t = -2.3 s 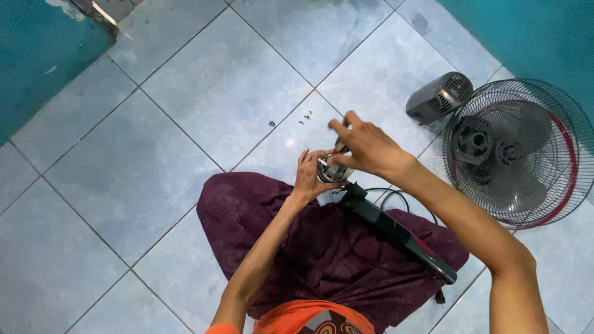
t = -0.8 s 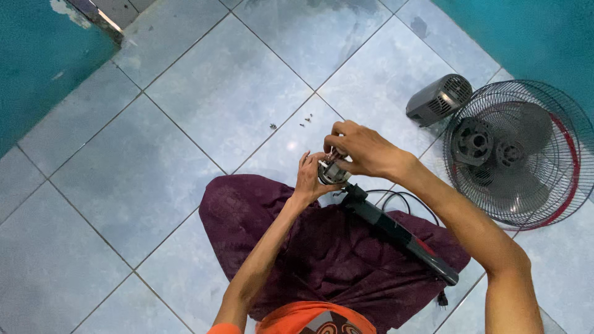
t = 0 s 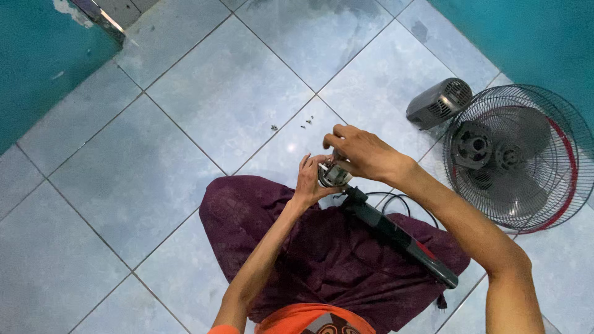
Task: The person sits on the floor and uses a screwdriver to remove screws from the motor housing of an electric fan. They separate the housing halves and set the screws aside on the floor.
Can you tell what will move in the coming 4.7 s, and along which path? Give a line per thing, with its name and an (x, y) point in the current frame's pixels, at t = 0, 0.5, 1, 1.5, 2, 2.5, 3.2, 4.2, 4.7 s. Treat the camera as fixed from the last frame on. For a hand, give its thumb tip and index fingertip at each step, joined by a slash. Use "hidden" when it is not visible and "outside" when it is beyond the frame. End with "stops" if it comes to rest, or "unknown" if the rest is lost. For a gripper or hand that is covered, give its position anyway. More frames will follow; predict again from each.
red-handled screwdriver: (335, 156) (334, 153) (333, 155) (333, 157) (330, 155) (333, 156) (348, 142) (357, 152) (360, 174)
left hand: (343, 190)/(329, 159) (344, 190)/(329, 158) (344, 190)/(330, 160) (345, 191)/(329, 160) (345, 192)/(329, 160) (344, 191)/(330, 160) (344, 192)/(328, 160) (346, 191)/(325, 149) (347, 191)/(319, 144)
right hand: (332, 161)/(330, 145) (339, 165)/(334, 149) (334, 159)/(345, 141) (333, 152)/(342, 143) (334, 161)/(331, 151) (344, 156)/(340, 152) (346, 166)/(345, 157) (357, 163)/(356, 155) (346, 156)/(346, 147)

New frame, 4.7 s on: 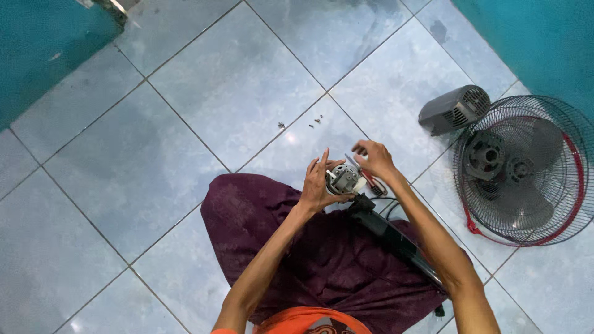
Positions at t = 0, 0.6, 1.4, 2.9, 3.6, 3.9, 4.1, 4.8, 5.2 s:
red-handled screwdriver: (368, 177) (368, 177) (368, 177) (368, 177) (373, 177) (391, 171) (414, 172) (439, 189) (422, 183)
left hand: (353, 199)/(327, 149) (350, 198)/(320, 149) (350, 200)/(330, 151) (351, 199)/(330, 152) (349, 199)/(333, 161) (347, 200)/(337, 160) (348, 199)/(336, 161) (346, 199)/(345, 168) (346, 198)/(346, 170)
right hand: (353, 159)/(353, 151) (334, 173)/(335, 159) (334, 173)/(333, 164) (327, 112)/(328, 113) (364, 196)/(367, 177) (367, 183)/(369, 174) (388, 180)/(388, 161) (387, 189)/(373, 176) (381, 182)/(369, 176)

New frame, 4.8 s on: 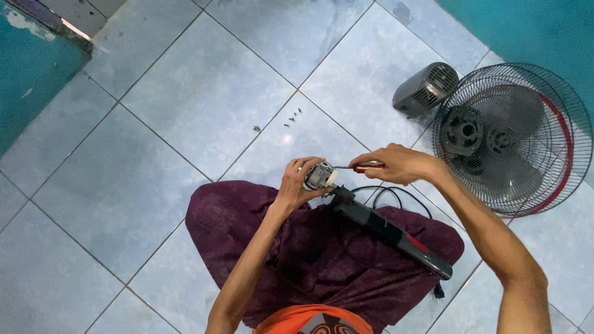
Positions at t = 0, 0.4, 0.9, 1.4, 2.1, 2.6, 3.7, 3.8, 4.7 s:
red-handled screwdriver: (363, 167) (347, 164) (333, 168) (335, 169) (335, 167) (336, 169) (336, 164) (339, 162) (346, 159)
right hand: (361, 175)/(348, 164) (355, 168)/(345, 164) (343, 170)/(338, 166) (349, 169)/(341, 164) (346, 171)/(339, 165) (348, 170)/(340, 164) (331, 160)/(345, 149) (337, 161)/(349, 150) (342, 165)/(346, 153)

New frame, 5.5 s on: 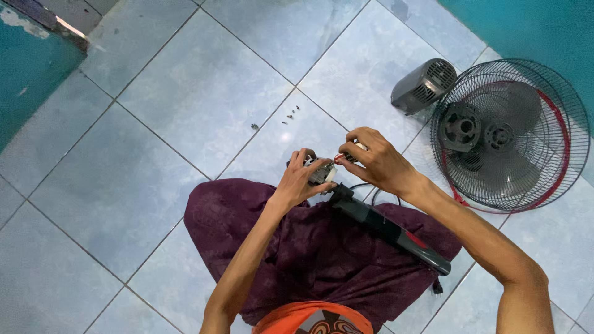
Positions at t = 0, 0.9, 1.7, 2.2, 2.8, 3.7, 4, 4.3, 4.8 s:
red-handled screwdriver: (343, 156) (335, 154) (336, 154) (334, 152) (337, 147) (340, 141) (338, 144) stops
metal fan motor: (318, 173) (318, 171) (318, 171) (319, 171) (322, 165) (322, 162) stops
left hand: (334, 187)/(328, 162) (330, 190)/(318, 153) (326, 186)/(317, 151) (326, 185)/(325, 159) (327, 180)/(329, 154) (327, 180)/(327, 143) (327, 179)/(322, 139) (327, 176)/(321, 139) (328, 176)/(316, 136)
right hand: (339, 164)/(343, 153) (321, 153)/(350, 151) (326, 158)/(342, 149) (328, 157)/(335, 139) (335, 155)/(332, 133) (337, 149)/(340, 121) (333, 151)/(335, 130) (331, 157)/(324, 141) (336, 158)/(335, 139)

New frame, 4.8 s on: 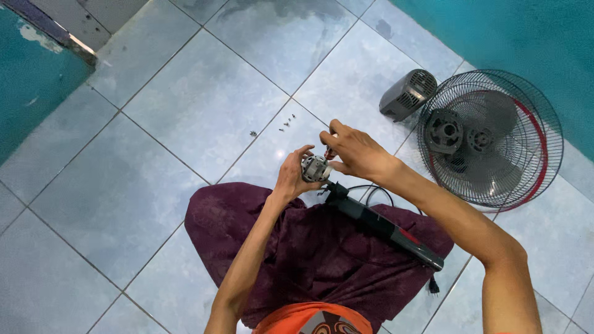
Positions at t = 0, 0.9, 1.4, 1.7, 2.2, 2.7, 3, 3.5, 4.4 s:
red-handled screwdriver: (330, 151) (331, 152) (332, 154) (330, 158) stops
left hand: (323, 183)/(311, 145) (323, 185)/(310, 148) (321, 190)/(317, 156) (322, 188)/(312, 150) (318, 190)/(319, 160) stops
right hand: (330, 163)/(329, 145) (324, 161)/(328, 145) (325, 167)/(330, 138) (330, 168)/(324, 154) (326, 170)/(327, 144) (323, 157)/(335, 145) (325, 165)/(332, 147) (323, 156)/(331, 145) (328, 161)/(320, 154)

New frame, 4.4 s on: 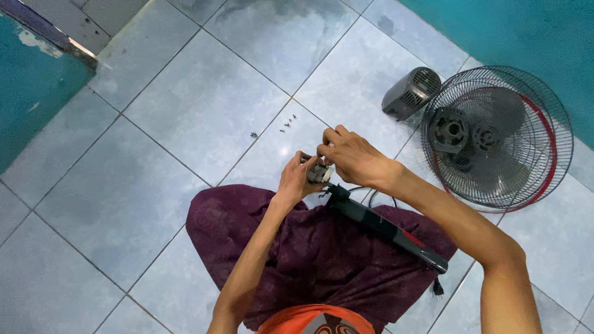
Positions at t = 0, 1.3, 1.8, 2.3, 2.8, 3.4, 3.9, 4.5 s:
right hand: (330, 162)/(322, 154) (342, 164)/(333, 145) (326, 164)/(325, 149) (324, 164)/(331, 138) (326, 155)/(341, 149) (333, 163)/(326, 150) (324, 165)/(331, 145) (325, 163)/(329, 151)

